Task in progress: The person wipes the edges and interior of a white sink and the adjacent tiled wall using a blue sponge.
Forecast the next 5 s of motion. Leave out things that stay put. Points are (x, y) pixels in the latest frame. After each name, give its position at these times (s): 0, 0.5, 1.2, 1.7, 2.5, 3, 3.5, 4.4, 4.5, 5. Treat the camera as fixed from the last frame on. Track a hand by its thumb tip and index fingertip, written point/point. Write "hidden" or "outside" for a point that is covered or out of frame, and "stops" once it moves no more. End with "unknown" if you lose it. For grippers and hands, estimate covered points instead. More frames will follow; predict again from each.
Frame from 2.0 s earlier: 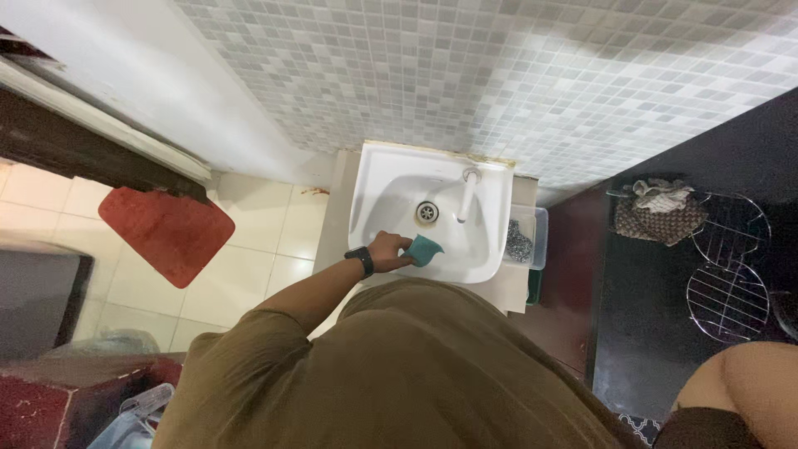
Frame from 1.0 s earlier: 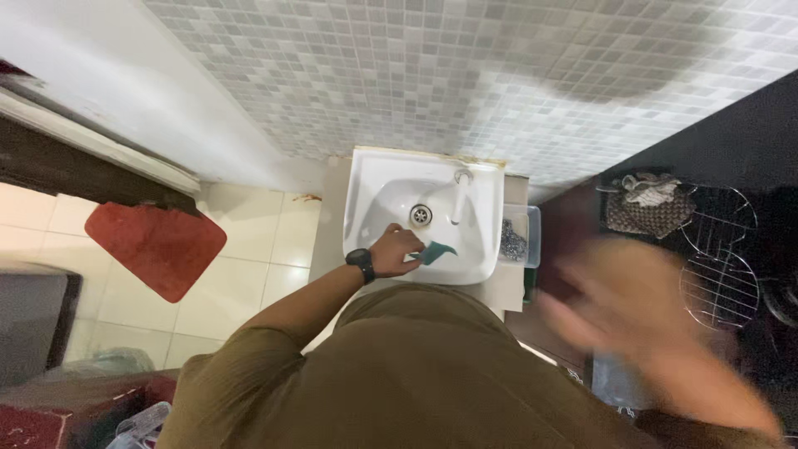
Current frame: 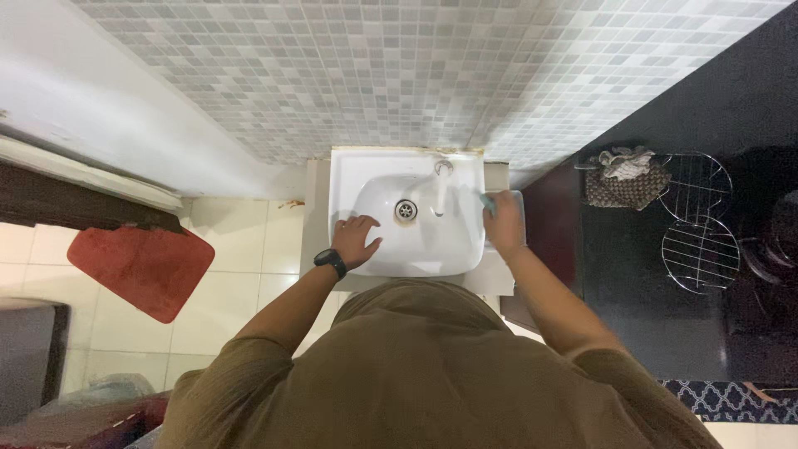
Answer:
blue sponge: (487, 203) (477, 226) (471, 168) (470, 190) (463, 238) (435, 251) (411, 259) (338, 213) (338, 198) (333, 170)
left hand: (379, 240)/(377, 226) (358, 248)/(353, 230) (347, 233)/(339, 217) (345, 232)/(337, 215) (354, 241)/(342, 212) (376, 259)/(374, 232) (403, 277)/(407, 249) (342, 236)/(340, 219) (346, 233)/(340, 208) (344, 215)/(332, 180)
right hand: (488, 208)/(487, 198) (473, 246)/(474, 226) (470, 193)/(468, 172) (468, 219)/(469, 193) (456, 270)/(459, 241) (449, 279)/(433, 253) (422, 260)/(417, 256) (451, 259)/(451, 249) (454, 249)/(457, 233) (467, 206)/(475, 188)

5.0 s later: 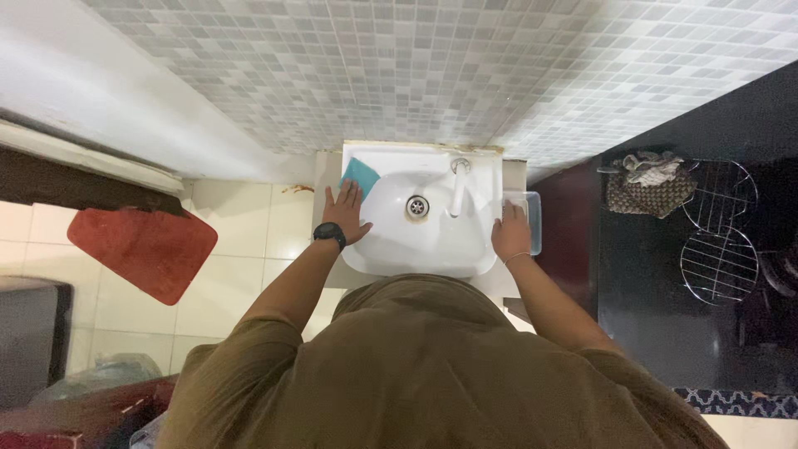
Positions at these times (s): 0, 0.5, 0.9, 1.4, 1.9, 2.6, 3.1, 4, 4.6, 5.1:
blue sponge: (359, 178) (361, 169) (358, 207) (353, 215) (360, 165) (355, 226) (354, 227) (363, 211) (366, 190) (364, 205)
left hand: (369, 226)/(357, 188) (372, 212)/(361, 176) (366, 255)/(355, 220) (372, 265)/(353, 225) (381, 213)/(361, 175) (374, 271)/(356, 236) (374, 267)/(355, 234) (370, 258)/(361, 224) (372, 234)/(363, 197) (366, 250)/(361, 213)
right hand: (496, 222)/(505, 203) (499, 218)/(501, 206) (500, 214)/(502, 206) (498, 219)/(499, 206) (499, 224)/(501, 212) (500, 218)/(500, 208) (475, 244)/(514, 205) (474, 271)/(501, 214) stops

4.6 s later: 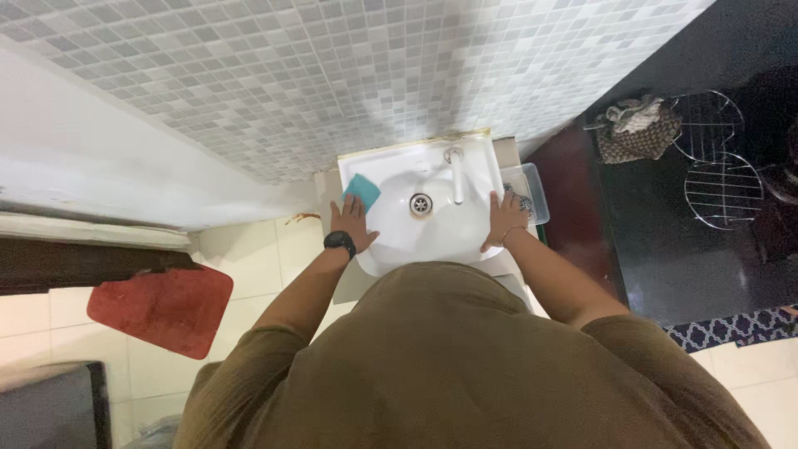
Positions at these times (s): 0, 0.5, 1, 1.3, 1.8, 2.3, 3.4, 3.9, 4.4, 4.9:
blue sponge: (362, 193) (363, 208) (361, 199) (358, 176) (361, 214) (358, 188) (359, 184) (360, 204) (358, 199) (357, 182)
left hand: (376, 234)/(360, 201) (374, 251)/(362, 217) (375, 242)/(361, 205) (375, 225)/(357, 188) (373, 257)/(359, 225) (369, 231)/(357, 197) (371, 228)/(357, 193) (375, 243)/(360, 222) (366, 241)/(356, 215) (369, 222)/(356, 200)

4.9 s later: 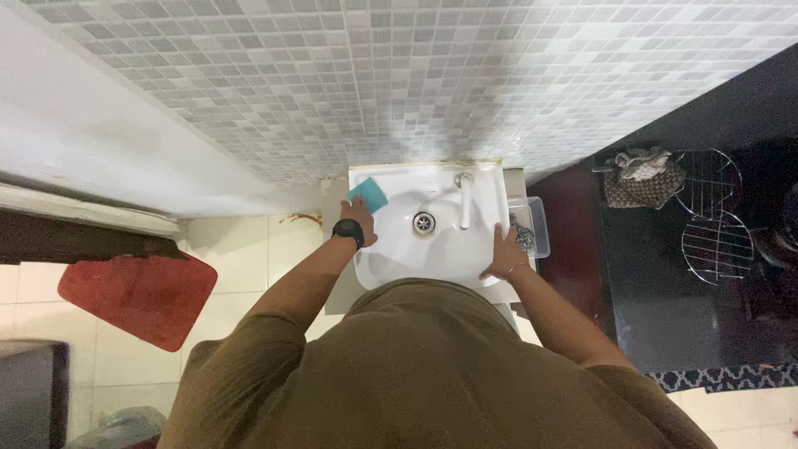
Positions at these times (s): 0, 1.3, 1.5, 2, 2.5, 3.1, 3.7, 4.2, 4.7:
blue sponge: (367, 196) (369, 195) (369, 215) (370, 219) (373, 192) (373, 223) (375, 195) (372, 232) (371, 201)
left hand: (373, 237)/(364, 214) (376, 243)/(367, 205) (376, 262)/(367, 227) (375, 268)/(367, 233) (377, 240)/(370, 203) (377, 270)/(371, 232) (381, 241)/(372, 205) (377, 280)/(370, 243) (378, 244)/(369, 208)

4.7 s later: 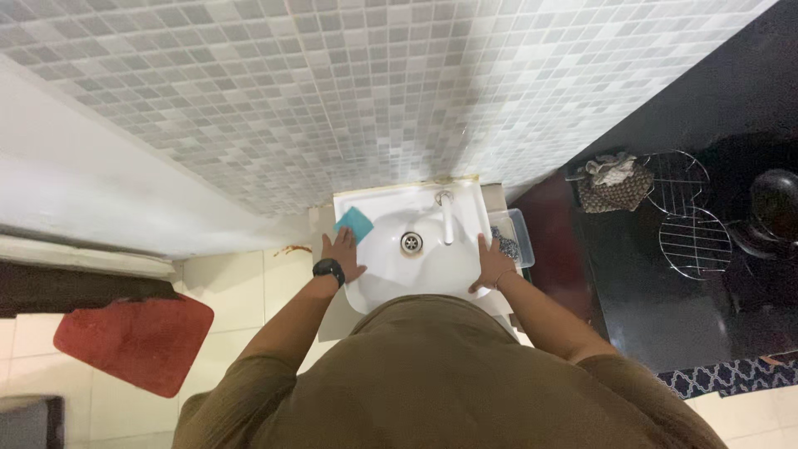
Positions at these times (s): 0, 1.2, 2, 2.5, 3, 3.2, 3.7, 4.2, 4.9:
blue sponge: (353, 226) (357, 237) (354, 252) (354, 216) (357, 260) (358, 245) (355, 237) (359, 248) (357, 254)
left hand: (363, 267)/(352, 233) (366, 278)/(355, 245) (364, 300)/(353, 261) (368, 262)/(354, 226) (366, 309)/(354, 277) (368, 295)/(357, 255) (365, 283)/(354, 246) (368, 300)/(358, 260) (371, 297)/(357, 274)
right hand: (471, 295)/(484, 233) (475, 272)/(484, 256) (470, 303)/(474, 246) stops

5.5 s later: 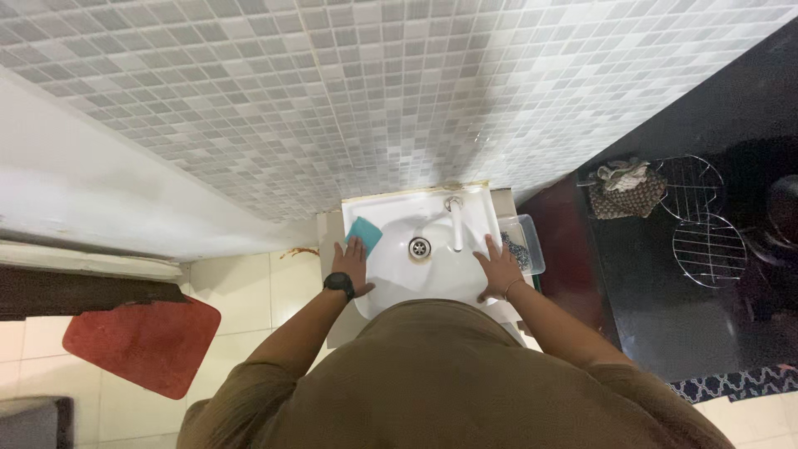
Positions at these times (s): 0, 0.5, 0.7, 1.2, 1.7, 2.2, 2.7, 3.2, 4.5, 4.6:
blue sponge: (363, 236) (362, 235) (363, 256) (364, 224) (364, 248) (366, 237) stops
left hand: (372, 287)/(362, 245) (377, 280)/(362, 243) (376, 299)/(363, 265) (375, 270)/(364, 233) (377, 288)/(362, 268) (378, 280)/(365, 251) (379, 275)/(364, 250) (375, 276)/(364, 243) (380, 275)/(365, 240) (382, 281)/(367, 247)

